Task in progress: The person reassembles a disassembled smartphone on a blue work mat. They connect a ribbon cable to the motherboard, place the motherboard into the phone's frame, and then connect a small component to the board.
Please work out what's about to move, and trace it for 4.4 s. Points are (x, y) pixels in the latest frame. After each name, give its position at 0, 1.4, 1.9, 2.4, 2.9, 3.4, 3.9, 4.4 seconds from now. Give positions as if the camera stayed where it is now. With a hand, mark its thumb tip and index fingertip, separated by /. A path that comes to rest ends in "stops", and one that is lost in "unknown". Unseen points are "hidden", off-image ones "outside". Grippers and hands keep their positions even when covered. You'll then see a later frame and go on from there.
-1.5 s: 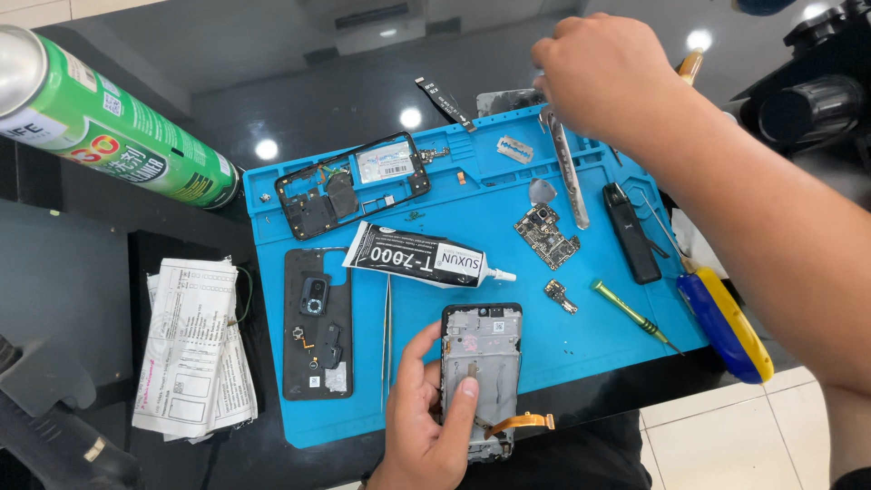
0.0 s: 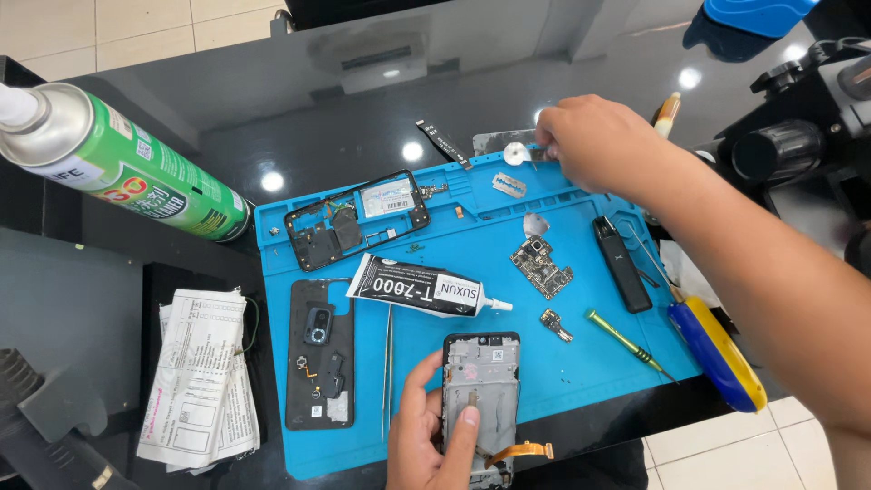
phone frame with orange ribbon cable: (479, 407) (473, 392) (491, 376) (484, 391) stops
phone motherboard: (542, 267) (542, 267) (542, 267) (542, 267) (561, 271) outside outside outside
left hand: (471, 407)/(449, 352) (469, 384)/(456, 326) (484, 373)/(479, 318) (553, 301)/(531, 252) (562, 286)/(553, 263) outside outside outside
right hand: (561, 147)/(552, 149) (620, 278)/(624, 276) (591, 392)/(597, 389) (593, 391)/(597, 390) (606, 392)/(612, 391) (638, 483)/(651, 476) outside outside

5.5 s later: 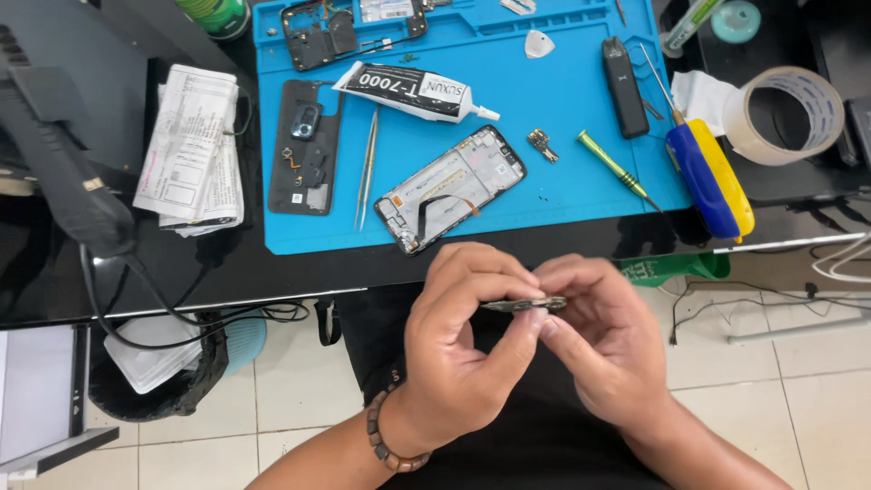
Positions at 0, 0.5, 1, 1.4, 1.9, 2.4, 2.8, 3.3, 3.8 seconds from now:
phone frame with orange ribbon cable: (450, 189) (450, 189) (459, 193) (457, 191) (533, 325) (533, 352) stops
phone motherboard: (524, 304) (614, 241) (589, 239) (564, 238) (609, 275) (561, 295) (548, 301) (548, 304) (571, 306)
left hand: (536, 304)/(537, 300) (445, 201)/(435, 175) (450, 187)/(435, 147) (450, 190)/(447, 149) (522, 329)/(511, 282) (520, 344)/(511, 296) (522, 346)/(515, 294) (516, 337)/(521, 293) (504, 329)/(516, 303)
right hand: (543, 318)/(543, 291) (626, 263)/(631, 256) (605, 265)/(610, 251) (582, 260)/(583, 248) (638, 287)/(639, 262) (595, 304)/(594, 281) (592, 305)/(584, 296) (591, 301)/(582, 292) (616, 310)/(615, 296)

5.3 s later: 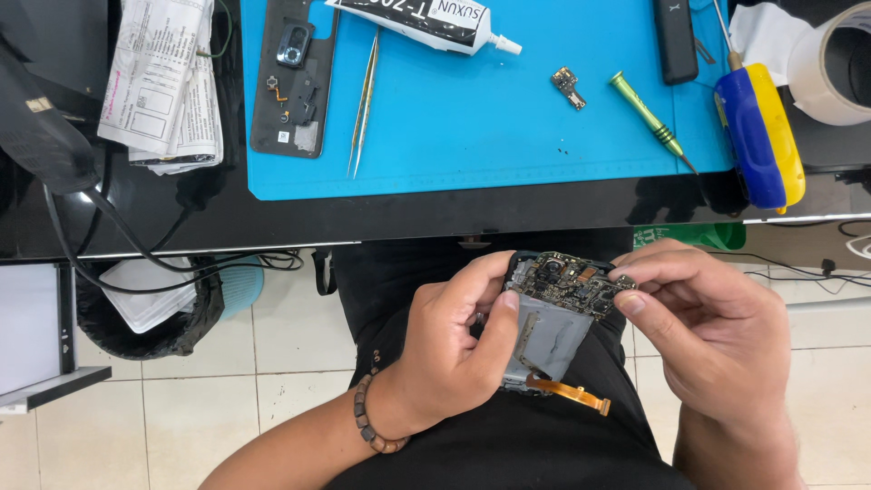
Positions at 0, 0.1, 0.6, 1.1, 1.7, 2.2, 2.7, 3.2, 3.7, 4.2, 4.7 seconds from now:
phone motherboard: (569, 284) (569, 283) (562, 285) (561, 287) (562, 286) (556, 282) (554, 282) (555, 283) (554, 285) (557, 284) (547, 294)
left hand: (511, 295)/(533, 275) (512, 298)/(531, 264) (503, 300)/(532, 250) (507, 304)/(536, 253) (506, 305)/(530, 260) (509, 306)/(530, 260) (511, 309)/(533, 262) (517, 309)/(535, 273) (517, 307)/(535, 268) (520, 308)/(538, 272) (544, 305)/(544, 258)
right hand: (621, 295)/(623, 280) (621, 293)/(623, 279) (614, 298)/(617, 281) (607, 296)/(620, 288) (615, 282)/(615, 272) (601, 284)/(602, 271) (598, 284)/(613, 264) (595, 281)/(613, 270) (591, 282)/(608, 273) (586, 278)/(605, 245) (581, 291)/(585, 268)

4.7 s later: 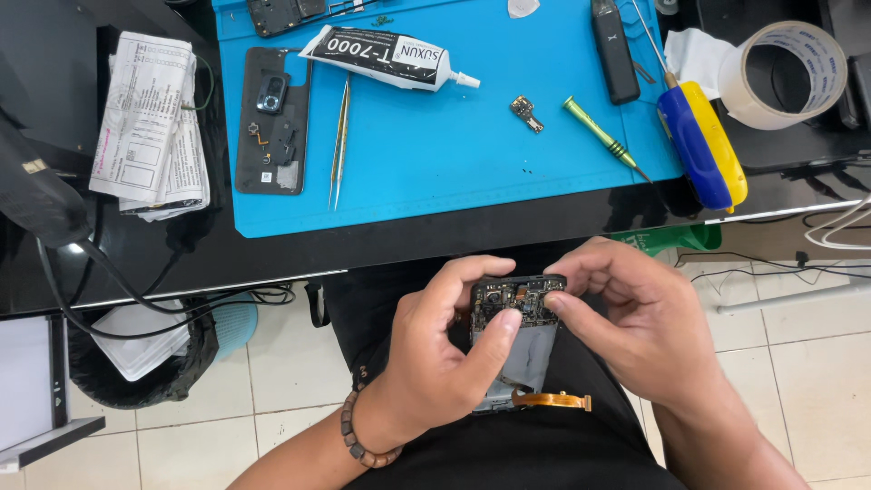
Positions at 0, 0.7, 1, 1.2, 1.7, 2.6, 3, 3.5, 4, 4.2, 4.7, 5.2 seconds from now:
left hand: (512, 314)/(510, 271) (521, 304)/(528, 291) (520, 303)/(530, 293) (543, 319)/(534, 287) (527, 307)/(528, 275) (529, 304)/(531, 272) (528, 305)/(529, 269) (544, 315)/(545, 290) (543, 319)/(542, 300) (541, 318)/(543, 298) (545, 321)/(548, 309) (539, 320)/(544, 305)
right hand: (551, 299)/(552, 277) (549, 310)/(555, 293) (552, 311)/(554, 296) (553, 308)/(555, 294) (566, 334)/(549, 287) (554, 330)/(558, 305) (558, 326)/(555, 307) (558, 328)/(556, 313) (561, 340)/(567, 328) (567, 349)/(576, 333) (566, 347)/(569, 337) (560, 346)/(564, 332)

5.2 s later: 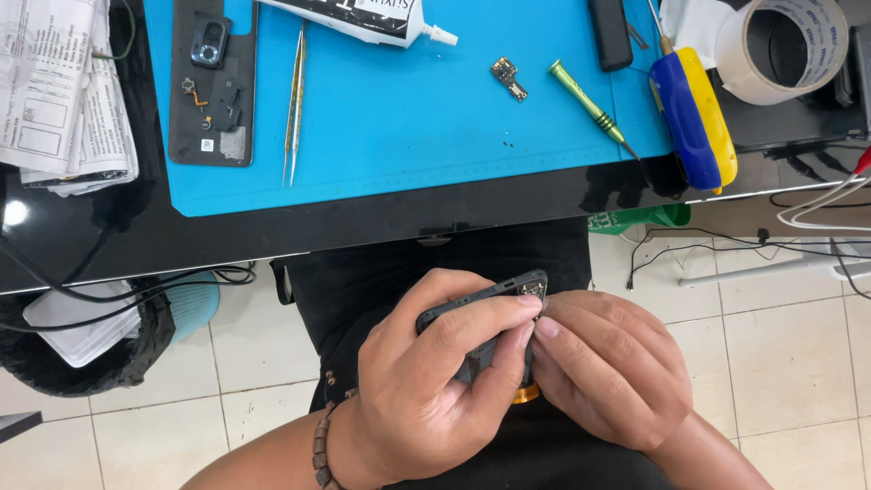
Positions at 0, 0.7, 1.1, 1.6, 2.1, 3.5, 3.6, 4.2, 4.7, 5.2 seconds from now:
phone frame with orange ribbon cable: (487, 340) (475, 329) (466, 330) (465, 325) (466, 335) (455, 330) (457, 332) (458, 335) (462, 356) (463, 364)
phone motherboard: (487, 312) (474, 299) (462, 301) (462, 291) (447, 284) (440, 247) (441, 249) (444, 254) (457, 271) (461, 282)
left hand: (519, 316)/(525, 301) (504, 304)/(507, 288) (500, 309)/(496, 290) (494, 296)/(495, 283) (481, 299)/(467, 272) (473, 255)/(458, 215) (475, 259)/(459, 215) (475, 262)/(463, 222) (488, 282)/(483, 242) (494, 293)/(488, 255)
right hand: (538, 340)/(544, 325) (527, 334)/(525, 313) (524, 338)/(521, 316) (518, 327)/(517, 303) (525, 335)/(515, 323) outside/(555, 444) outside/(550, 442) outside/(560, 439) outside/(556, 404) (535, 484)/(553, 379)

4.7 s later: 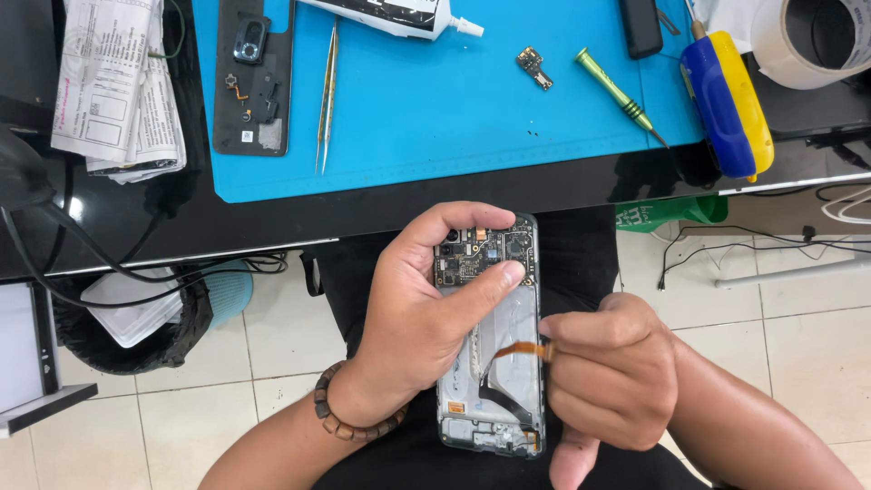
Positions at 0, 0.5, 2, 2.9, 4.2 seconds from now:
phone frame with orange ribbon cable: (489, 335) (490, 342) (496, 292) (502, 254) (515, 246)
phone motherboard: (485, 253) (489, 263) (489, 240) (474, 212) (487, 216)
left hand: (516, 263)/(510, 225) (521, 273)/(516, 237) (493, 271)/(471, 203) (474, 272)/(446, 185) (494, 276)/(464, 191)
right hand: (570, 489)/(582, 387) (559, 459)/(578, 362) (560, 269)/(544, 243) (530, 306)/(592, 221) (508, 281)/(517, 270)

